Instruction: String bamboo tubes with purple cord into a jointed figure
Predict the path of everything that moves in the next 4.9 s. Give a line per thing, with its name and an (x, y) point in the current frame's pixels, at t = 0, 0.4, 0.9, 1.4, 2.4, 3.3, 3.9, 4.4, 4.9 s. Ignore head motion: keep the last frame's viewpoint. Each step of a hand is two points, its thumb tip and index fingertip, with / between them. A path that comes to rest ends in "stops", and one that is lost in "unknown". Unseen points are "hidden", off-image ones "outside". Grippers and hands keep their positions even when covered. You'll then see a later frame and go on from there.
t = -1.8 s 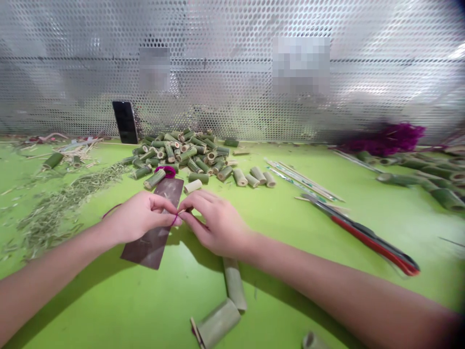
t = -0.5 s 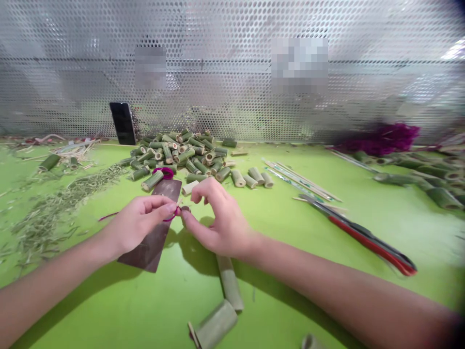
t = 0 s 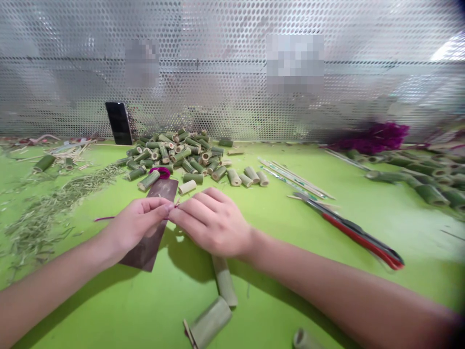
chain of strung bamboo tubes: (222, 269) (225, 273) (178, 219) (201, 239) (213, 254) (217, 258) (223, 262) (224, 272) (217, 257)
purple cord: (172, 207) (157, 234) (154, 242) (168, 248) (172, 211) (171, 210) (175, 219) (167, 218) (172, 214)
left hand: (182, 212)/(173, 218) (181, 215)/(172, 227) (167, 199)/(161, 214) (175, 201)/(163, 224) (171, 200)/(166, 223) (175, 197)/(167, 221) (180, 210)/(171, 231) (176, 208)/(165, 222) (173, 217)/(170, 227)
right hand: (176, 220)/(171, 216) (174, 228)/(168, 229) (163, 271)/(166, 279) outside (175, 213)/(171, 211) (178, 195)/(187, 213) (170, 209)/(170, 216) (171, 226)/(176, 229) (180, 204)/(174, 208)

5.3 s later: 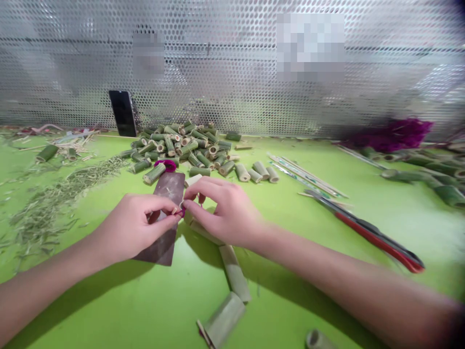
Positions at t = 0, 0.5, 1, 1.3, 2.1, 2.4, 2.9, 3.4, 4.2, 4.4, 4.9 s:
chain of strung bamboo tubes: (227, 254) (232, 263) (231, 260) (233, 263) (229, 257) (230, 260) (226, 249) (227, 247) (231, 255) stops
left hand: (181, 216)/(180, 221) (183, 215)/(183, 225) (180, 212)/(185, 219) (179, 214)/(183, 219) (180, 208)/(182, 212) (178, 207)/(181, 210) (176, 205)/(179, 208) (176, 207)/(178, 208) (178, 207)/(182, 207) stops
right hand: (188, 201)/(185, 204) (189, 207)/(190, 213) (189, 209)/(181, 213) (188, 211)/(183, 214) (187, 207)/(181, 207) (184, 209)/(180, 212) (182, 205)/(183, 212) (180, 206)/(181, 215) (180, 223)/(188, 226) (174, 227)/(184, 227) (177, 225)/(181, 224)

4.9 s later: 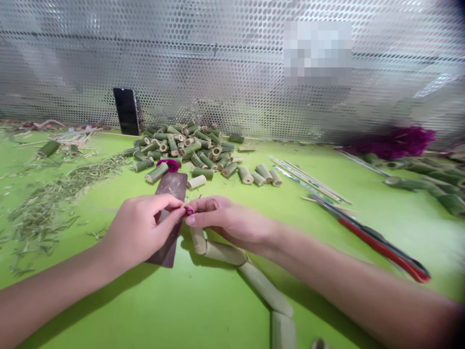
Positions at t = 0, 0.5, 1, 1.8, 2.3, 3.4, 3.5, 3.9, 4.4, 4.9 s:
chain of strung bamboo tubes: (238, 259) (244, 260) (239, 250) (234, 252) (223, 244) (229, 253) (229, 253) (230, 255) (229, 254) (233, 257)
purple cord: (188, 210) (183, 218) (185, 207) (201, 197) (192, 190) (184, 201) (183, 202) (183, 202) (181, 199) (184, 206)
left hand: (182, 208)/(185, 210) (185, 211)/(188, 217) (185, 207)/(185, 214) (188, 201)/(187, 205) (170, 185)/(175, 190) (180, 189)/(182, 199) (177, 189)/(177, 203) (183, 195)/(174, 203) (176, 193)/(167, 200) (185, 192)/(173, 209)
right hand: (181, 226)/(184, 225) (176, 224)/(187, 227) (190, 192)/(190, 200) (222, 152)/(238, 184) (206, 165)/(223, 186) (192, 207)/(211, 218) (192, 208)/(210, 219) (193, 210)/(210, 221) (196, 206)/(211, 218) (194, 211)/(208, 220)

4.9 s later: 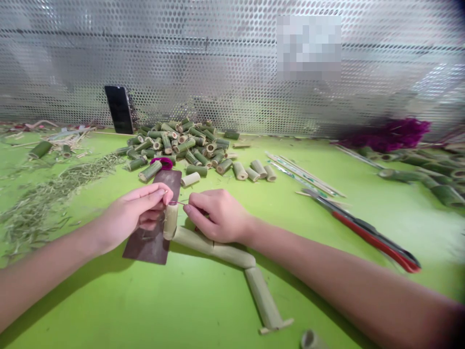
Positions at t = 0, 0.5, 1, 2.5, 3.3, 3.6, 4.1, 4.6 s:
chain of strung bamboo tubes: (224, 252) (222, 253) (222, 254) (240, 260) (247, 264) (247, 264) (238, 258) (240, 265)
purple cord: (175, 203) (173, 199) (171, 199) (186, 209) (190, 214) (185, 187) (175, 191) (176, 194)
left hand: (175, 189)/(165, 206) (171, 190)/(166, 201) (170, 191)/(165, 200) (181, 209)/(179, 218) (189, 214)/(182, 216) (190, 211)/(175, 214) (190, 196)/(174, 207) (187, 197)/(172, 206)
right hand: (186, 208)/(201, 216) (185, 209)/(200, 218) (187, 207)/(201, 217) (185, 194)/(202, 214) (178, 190)/(188, 207) (201, 162)/(200, 157) (179, 208)/(177, 195) (183, 206)/(181, 210)

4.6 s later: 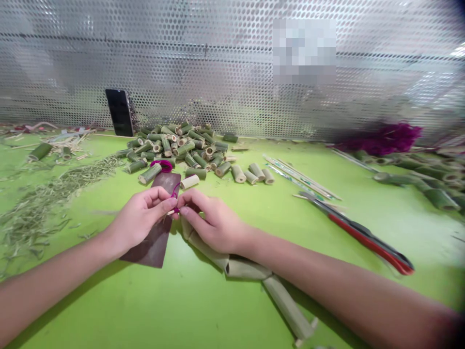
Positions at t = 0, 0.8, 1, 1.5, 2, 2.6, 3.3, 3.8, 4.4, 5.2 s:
chain of strung bamboo tubes: (238, 268) (237, 272) (237, 271) (238, 270) (231, 271) (230, 272) (229, 274) (230, 272) (243, 295) (235, 270)
purple cord: (176, 197) (173, 199) (173, 199) (175, 204) (175, 201) (175, 213) (176, 201) (178, 190) (172, 184) (165, 190)
left hand: (186, 200)/(172, 209) (183, 204)/(170, 212) (179, 198)/(169, 209) (177, 200)/(168, 213) (172, 196)/(164, 209) (184, 206)/(174, 214) (181, 205)/(182, 213) (179, 203)/(181, 210) (184, 216)/(186, 227) (175, 194)/(170, 206)
right hand: (182, 208)/(180, 213) (179, 211)/(178, 207) (174, 214)/(175, 204) (183, 204)/(182, 213) (187, 202)/(187, 208) (179, 214)/(183, 221) (173, 200)/(175, 202) (179, 193)/(183, 200) (182, 187)/(188, 192) (176, 220)/(172, 200)

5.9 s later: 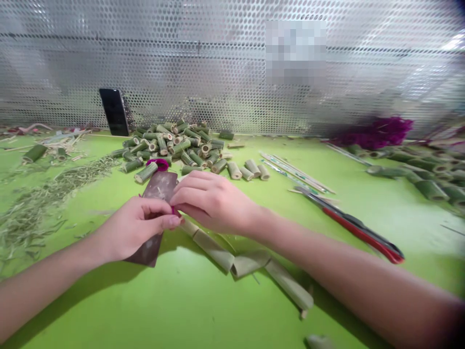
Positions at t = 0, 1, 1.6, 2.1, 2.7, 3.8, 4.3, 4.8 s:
chain of strung bamboo tubes: (244, 265) (242, 259) (174, 221) (277, 279) (274, 282) (266, 276) (259, 268) (241, 251)
purple cord: (174, 210) (173, 205) (169, 216) (166, 212) (164, 212) (162, 195) (168, 198) (167, 196)
left hand: (183, 218)/(175, 232) (176, 201)/(172, 214) (181, 216)/(167, 217) (172, 206)/(169, 197) (171, 197)/(164, 191) (159, 197)/(166, 183) (162, 198)/(167, 188) (153, 193)/(165, 183)
right hand: (172, 205)/(172, 213) (176, 204)/(189, 218) (172, 243)/(175, 247) (176, 225)/(183, 233) (176, 230)/(177, 241) (175, 212)/(181, 221) (185, 207)/(194, 220) (185, 210)/(197, 222)

